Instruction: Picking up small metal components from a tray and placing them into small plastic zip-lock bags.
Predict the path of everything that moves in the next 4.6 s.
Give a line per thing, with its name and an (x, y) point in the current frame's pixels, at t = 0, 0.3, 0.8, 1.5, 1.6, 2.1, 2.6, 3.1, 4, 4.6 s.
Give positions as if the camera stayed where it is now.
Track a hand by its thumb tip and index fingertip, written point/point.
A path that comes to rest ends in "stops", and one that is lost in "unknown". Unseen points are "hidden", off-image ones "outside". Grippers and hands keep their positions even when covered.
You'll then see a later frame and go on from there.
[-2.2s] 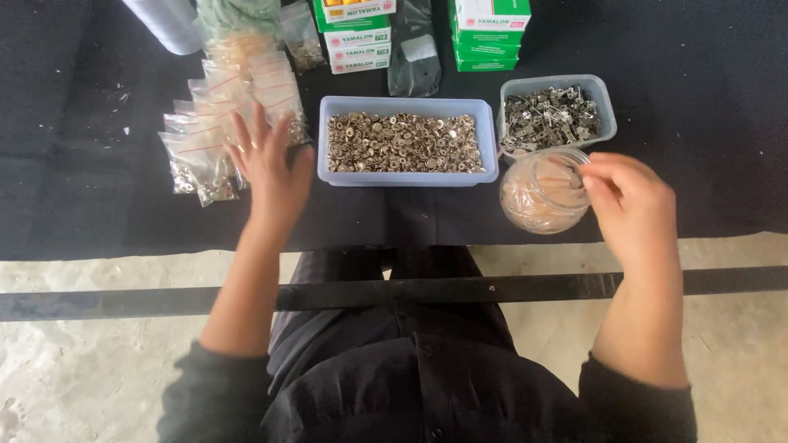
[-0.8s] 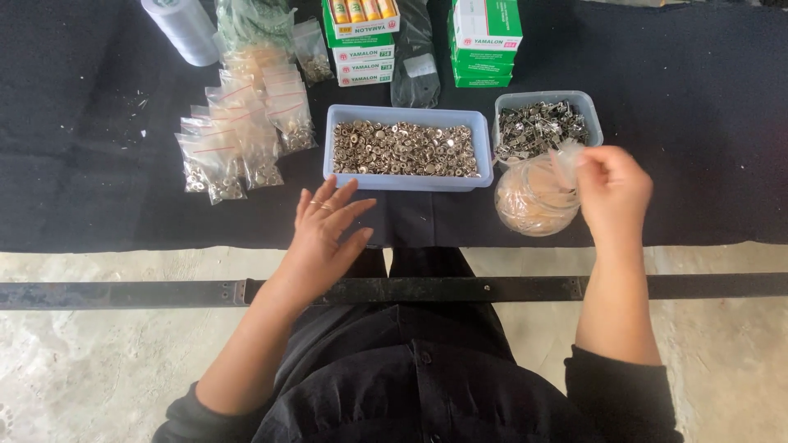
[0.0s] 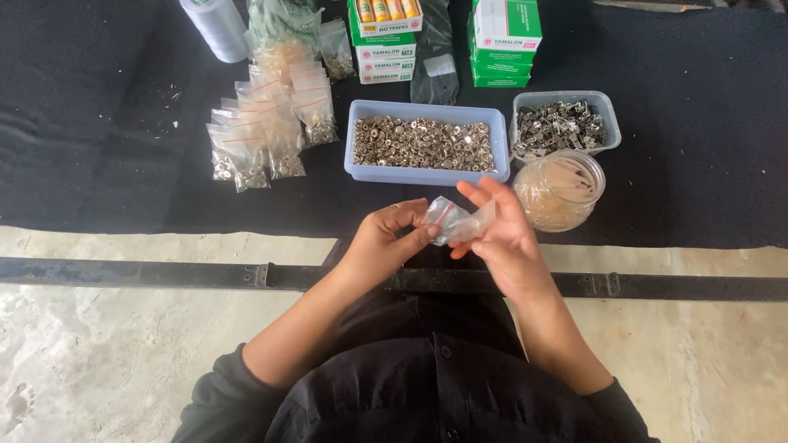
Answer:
small clear zip-lock bag: (458, 221) (437, 209) (426, 213) (410, 223) (409, 224) (413, 247) (407, 268) (380, 207) (404, 115) (409, 125)
left hand: (439, 232)/(432, 233) (410, 203)/(407, 210) (401, 204)/(401, 211) (421, 222)/(430, 212) (423, 222)/(425, 209) (435, 254)/(435, 233) (415, 297)/(434, 270) (390, 218)/(401, 193) (415, 127)/(403, 101) (414, 140)/(410, 118)
right hand: (470, 247)/(483, 183) (460, 231)/(457, 232) (452, 223)/(439, 229) (432, 236)/(439, 207) (452, 226)/(454, 202) (423, 254)/(417, 241) (415, 277)/(421, 289) (435, 146)/(424, 137) (431, 157)/(426, 150) (432, 125)/(431, 122)

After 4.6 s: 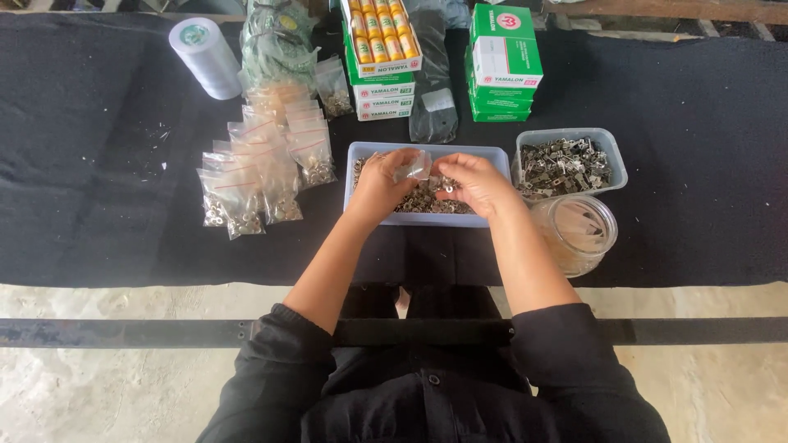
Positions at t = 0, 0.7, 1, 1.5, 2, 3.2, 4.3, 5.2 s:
handful of small silver metal components: (448, 186) (450, 183) (451, 182) (453, 181) (454, 175) (441, 164) stops
right hand: (439, 168)/(437, 164) (439, 160)/(436, 163) (428, 208)/(427, 177) (453, 193)/(442, 181) (455, 168)/(450, 156) (435, 159)/(427, 147) stops

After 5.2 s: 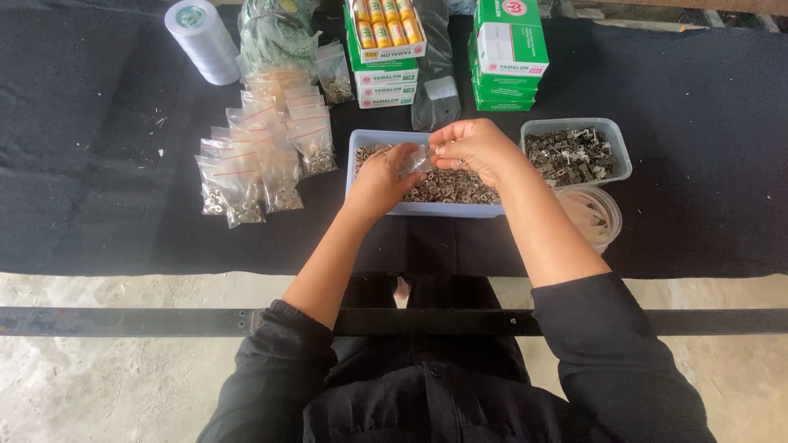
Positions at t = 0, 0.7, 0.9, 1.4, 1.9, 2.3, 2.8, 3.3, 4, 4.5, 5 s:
handful of small silver metal components: hidden hidden hidden hidden hidden hidden hidden (437, 179) (450, 167) (451, 164) (443, 156)
right hand: (438, 153)/(431, 138) (444, 156)/(432, 135) (438, 151)/(429, 136) (434, 148)/(427, 134) (437, 149)/(425, 137) (437, 150)/(425, 135) (434, 143)/(421, 131) (437, 194)/(433, 168) (449, 160)/(448, 150) (450, 160)/(448, 149) (446, 154)/(439, 139)

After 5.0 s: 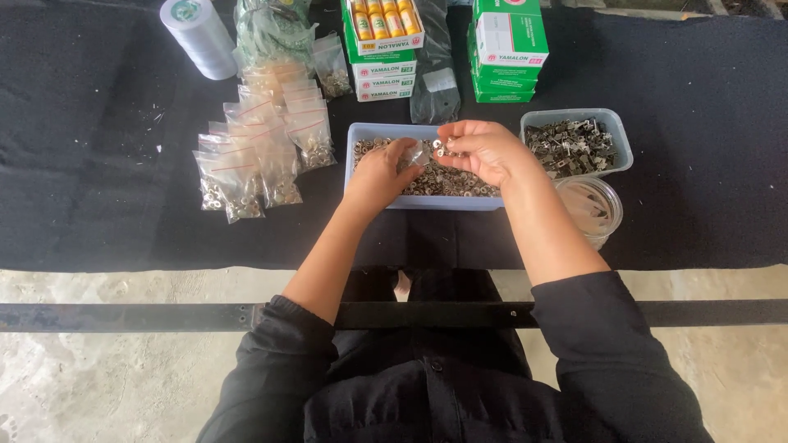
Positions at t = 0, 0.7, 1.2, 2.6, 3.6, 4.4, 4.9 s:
small clear zip-lock bag: (414, 155) (414, 156) (413, 157) (415, 154) (416, 155) (417, 176) (433, 195)
left hand: (419, 172)/(413, 144) (419, 174)/(413, 146) (420, 173)/(413, 146) (418, 174)/(412, 145) (419, 171)/(413, 142) (397, 149)/(433, 154) (447, 222)/(452, 206)
right hand: (445, 146)/(438, 131) (432, 145)/(428, 130) (433, 144)/(430, 133) (435, 144)/(423, 128) (481, 97)/(433, 90) (423, 156)/(426, 151) (438, 169)/(441, 163)

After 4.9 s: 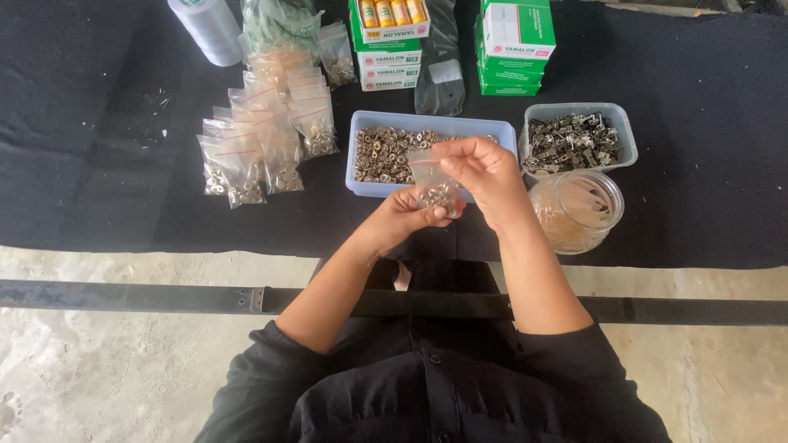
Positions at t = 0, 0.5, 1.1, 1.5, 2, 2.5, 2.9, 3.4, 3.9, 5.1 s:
small clear zip-lock bag: (433, 183) (435, 216) (407, 264) (320, 186) (315, 135) stops
small clear zip-lock bag: hidden hidden hidden hidden hidden hidden hidden hidden (599, 183) (441, 270)
left hand: (447, 212)/(453, 196) (449, 241)/(453, 227) (403, 256)/(409, 252) (312, 179)/(320, 178) (301, 139)/(303, 123) (348, 181)/(324, 132) (406, 281)/(401, 234) (405, 279)/(402, 235) (404, 278)/(403, 237) (456, 267)/(455, 259)
right hand: (439, 157)/(443, 152) (443, 194)/(441, 185) (426, 257)/(423, 247) (434, 274)/(426, 269) (435, 274)/(428, 272) (436, 271)/(432, 268) (604, 194)/(597, 189) (589, 186)/(585, 206) (637, 189)/(636, 191) (474, 274)/(470, 258)

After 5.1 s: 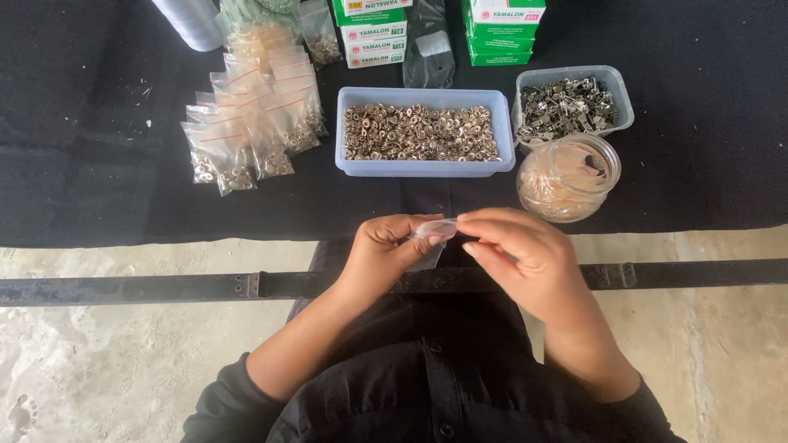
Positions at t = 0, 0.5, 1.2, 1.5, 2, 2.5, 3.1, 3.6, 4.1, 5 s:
small clear zip-lock bag: (430, 241) (436, 237) (429, 244) (431, 247) (429, 267) (410, 291) (390, 267) (390, 259) (391, 259) (386, 111)
handful of small silver metal components: hidden hidden hidden hidden hidden hidden hidden hidden (403, 135) (434, 139)
left hand: (446, 238)/(445, 230) (443, 239)/(443, 240) (438, 249)/(440, 236) (434, 253)/(436, 241) (433, 274)/(444, 262) (427, 328)/(449, 282) (401, 272)/(415, 252) (387, 253)/(406, 231) (388, 250)/(408, 231) (403, 122)/(389, 96)
right hand: (463, 243)/(457, 225) (453, 232)/(456, 240) (444, 250)/(442, 250) (443, 255)/(439, 251) (440, 275)/(428, 284) (418, 302)/(430, 312) (400, 265)/(389, 258) (360, 125)/(347, 113) (404, 136)/(402, 140) (425, 132)/(429, 122)

